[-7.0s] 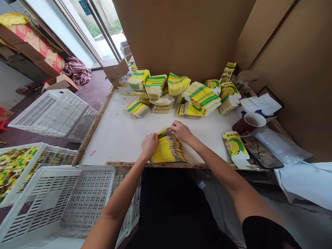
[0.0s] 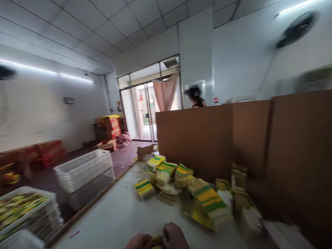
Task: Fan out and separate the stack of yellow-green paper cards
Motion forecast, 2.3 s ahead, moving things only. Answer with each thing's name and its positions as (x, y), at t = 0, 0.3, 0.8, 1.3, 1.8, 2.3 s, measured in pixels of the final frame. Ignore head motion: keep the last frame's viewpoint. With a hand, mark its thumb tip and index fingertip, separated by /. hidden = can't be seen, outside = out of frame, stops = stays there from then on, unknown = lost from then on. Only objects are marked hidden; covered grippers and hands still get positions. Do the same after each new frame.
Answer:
fanned stack of yellow-green paper cards: (157, 243) (156, 240) (157, 242) (156, 247) (153, 245) (152, 238)
right hand: (169, 241)/(162, 239) (163, 236)/(160, 229) (161, 243)/(160, 235) (163, 245)/(161, 246) outside/(162, 224) (167, 245)/(164, 227)

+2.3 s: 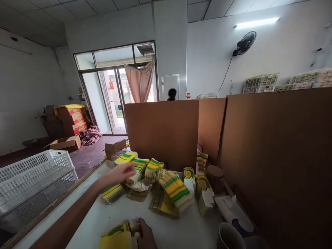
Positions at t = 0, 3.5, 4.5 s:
fanned stack of yellow-green paper cards: (118, 239) (120, 230) (113, 244)
right hand: (134, 239)/(133, 222) (132, 241)/(129, 229) (132, 242)/(127, 233)

